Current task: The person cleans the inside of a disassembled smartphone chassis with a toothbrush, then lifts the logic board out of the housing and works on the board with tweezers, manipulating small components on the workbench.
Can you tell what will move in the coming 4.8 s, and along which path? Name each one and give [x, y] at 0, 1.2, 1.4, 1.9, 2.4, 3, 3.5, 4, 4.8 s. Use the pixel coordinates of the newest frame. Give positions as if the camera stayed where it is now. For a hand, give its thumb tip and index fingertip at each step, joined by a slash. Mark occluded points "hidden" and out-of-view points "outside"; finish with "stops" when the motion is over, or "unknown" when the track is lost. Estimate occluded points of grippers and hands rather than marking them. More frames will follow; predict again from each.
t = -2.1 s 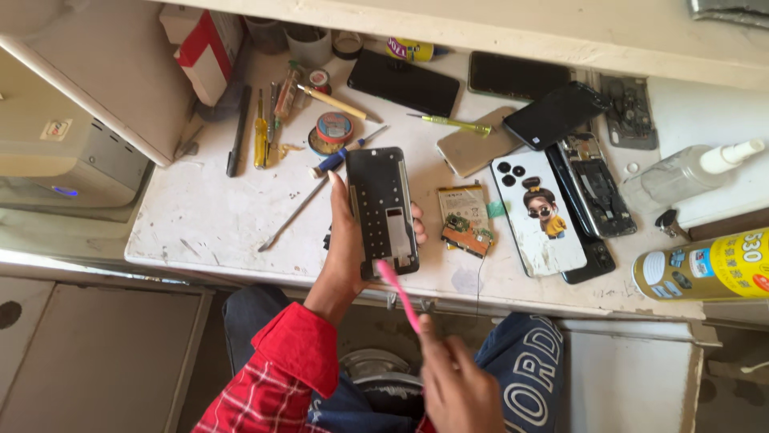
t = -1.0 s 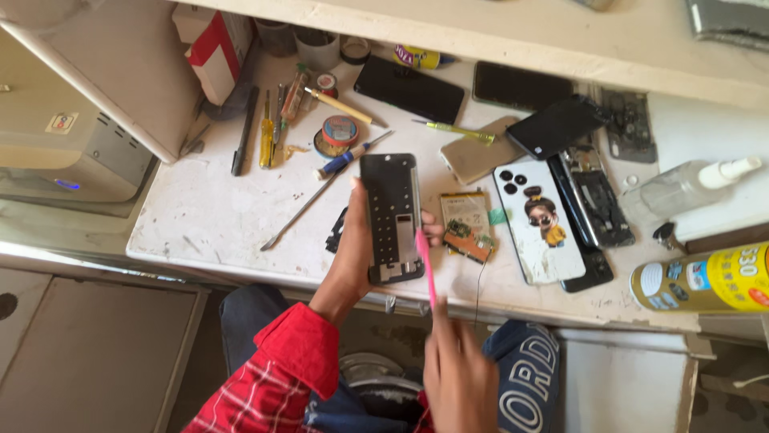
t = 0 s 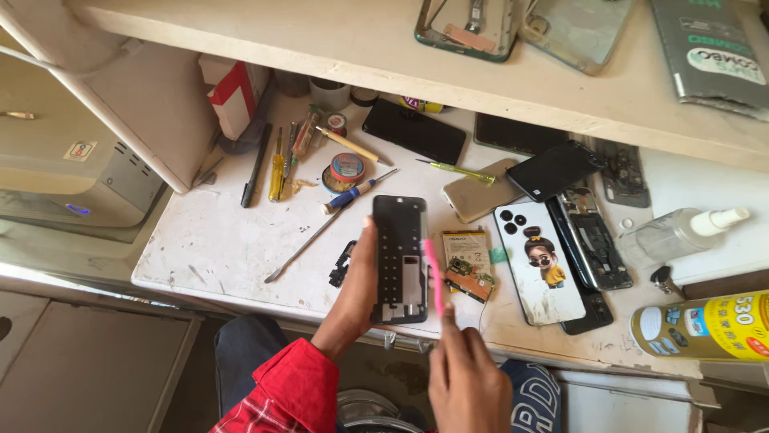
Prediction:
pink toothbrush: [437, 292] [419, 292] [319, 271] [224, 196] [238, 209] stops
left hand: [368, 219]/[422, 234] [362, 219]/[426, 232] [361, 218]/[428, 241] [359, 218]/[424, 241] [375, 221]/[428, 239] [389, 239]/[407, 232] [413, 246]/[423, 234] [416, 245]/[425, 238] [374, 216]/[433, 244]
right hand: [446, 336]/[452, 297] [424, 327]/[422, 292] [333, 333]/[334, 273] [174, 242]/[207, 180] [397, 361]/[379, 357] [411, 281]/[408, 257] [289, 256]/[280, 247] [281, 260]/[276, 252] [350, 328]/[392, 256]

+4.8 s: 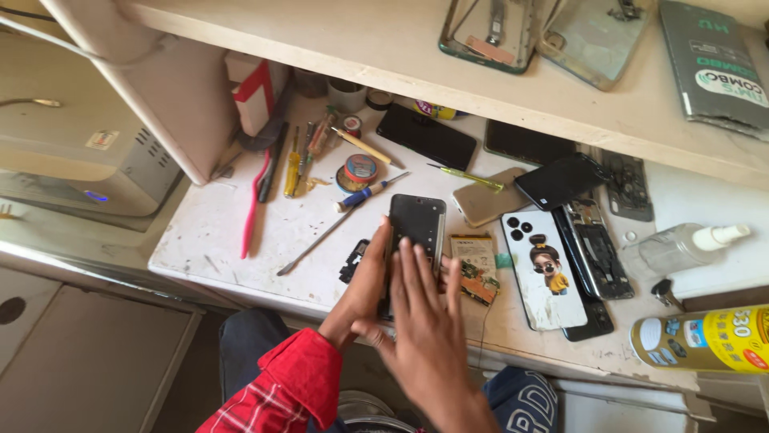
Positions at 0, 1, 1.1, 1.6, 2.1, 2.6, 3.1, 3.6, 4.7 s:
smartphone chassis: [412, 255] [412, 252] [413, 252] [446, 252] [427, 257] [419, 260] [420, 265] [416, 261] [411, 259]
left hand: [384, 217]/[440, 247] [387, 221]/[427, 237] [392, 223]/[431, 240] [407, 241]/[403, 200] [435, 268]/[422, 226] [427, 249]/[421, 235] [426, 250]/[426, 234] [424, 246]/[423, 231] [418, 242]/[418, 226]
right hand: [357, 324]/[400, 256] [395, 298]/[408, 256] [396, 302]/[420, 257] [467, 290]/[464, 273] [440, 297]/[443, 286] [428, 297]/[429, 282] [439, 269]/[444, 294] [426, 283]/[436, 285] [472, 298]/[485, 270]

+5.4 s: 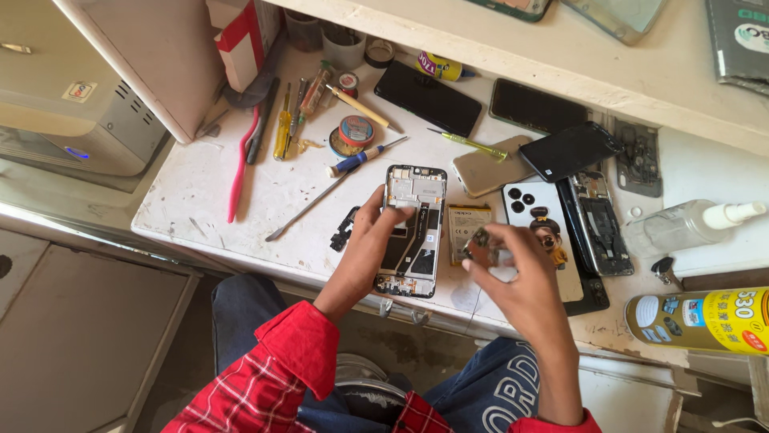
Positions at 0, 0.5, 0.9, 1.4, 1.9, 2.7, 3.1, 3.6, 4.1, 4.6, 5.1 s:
smartphone chassis: [410, 231] [415, 233] [420, 238] [423, 245] [422, 247] [424, 244] [421, 244] [419, 248] stops
green and copper logic board: [483, 247] [488, 239] [454, 196] [433, 200] [436, 199] [438, 195] [434, 201] [432, 204] [430, 206] stops
left hand: [406, 209]/[415, 191] [405, 206]/[407, 192] [409, 208]/[419, 199] [404, 204]/[426, 204] [410, 206]/[418, 196] [413, 203]/[423, 203] [411, 204]/[416, 198] [412, 206]/[423, 201] [417, 208]/[428, 203] [422, 212]/[426, 210] [424, 213]/[428, 211]
right hand: [468, 267]/[487, 229] [472, 259]/[492, 218] [444, 216]/[454, 168] [424, 225]/[429, 181] [429, 222]/[433, 181] [446, 204]/[454, 181] [460, 202]/[451, 185] [462, 207]/[452, 189] [467, 209]/[451, 194] stops

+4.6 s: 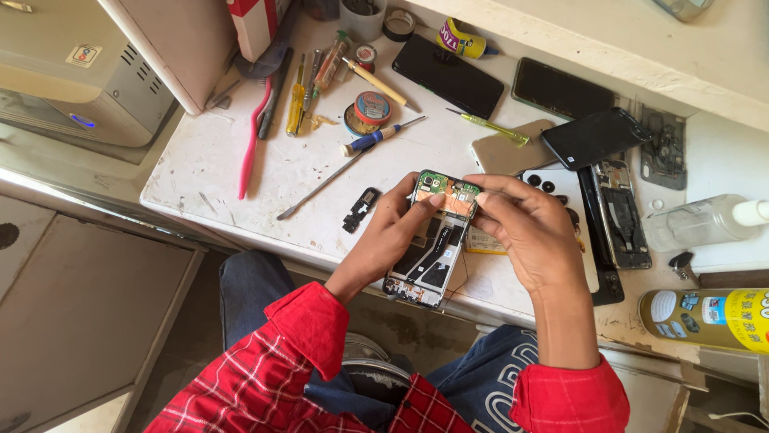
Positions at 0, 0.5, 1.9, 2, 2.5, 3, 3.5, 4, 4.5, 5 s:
left hand: [438, 196]/[441, 194] [440, 197]/[443, 195] [432, 199]/[453, 196] [433, 199]/[454, 196] [430, 192]/[447, 193] [442, 206]/[445, 198] stops
right hand: [485, 195]/[469, 182] [487, 197]/[470, 182] [461, 202]/[459, 182] [456, 201]/[454, 184] [467, 201]/[457, 185] [466, 201]/[459, 189] [464, 203]/[455, 188] [457, 193]/[455, 188] [456, 195]/[452, 190] [454, 191]/[464, 181]

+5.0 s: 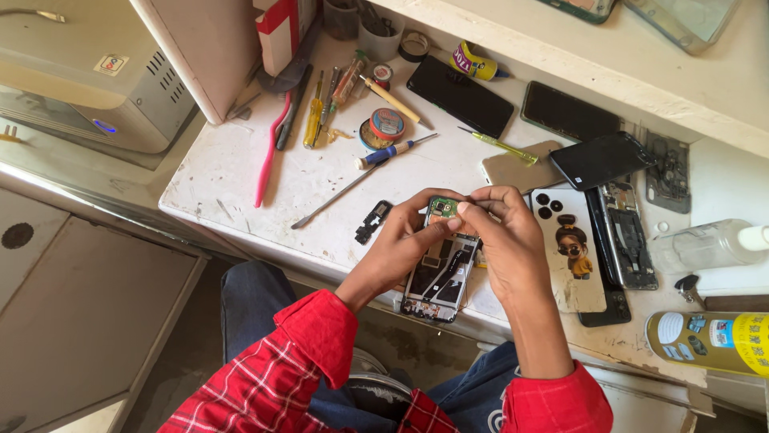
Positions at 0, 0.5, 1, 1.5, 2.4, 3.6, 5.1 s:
left hand: [455, 223]/[463, 203] [458, 226]/[464, 209] [452, 250]/[454, 225] [465, 213]/[456, 212] [461, 217]/[460, 206] [445, 221]/[448, 206] [459, 216]/[461, 209]
right hand: [464, 207]/[474, 197] [497, 207]/[500, 197] [384, 220]/[378, 214] [378, 231]/[372, 214] [345, 176]/[345, 176] [356, 156]/[372, 153] [488, 219]/[493, 215]

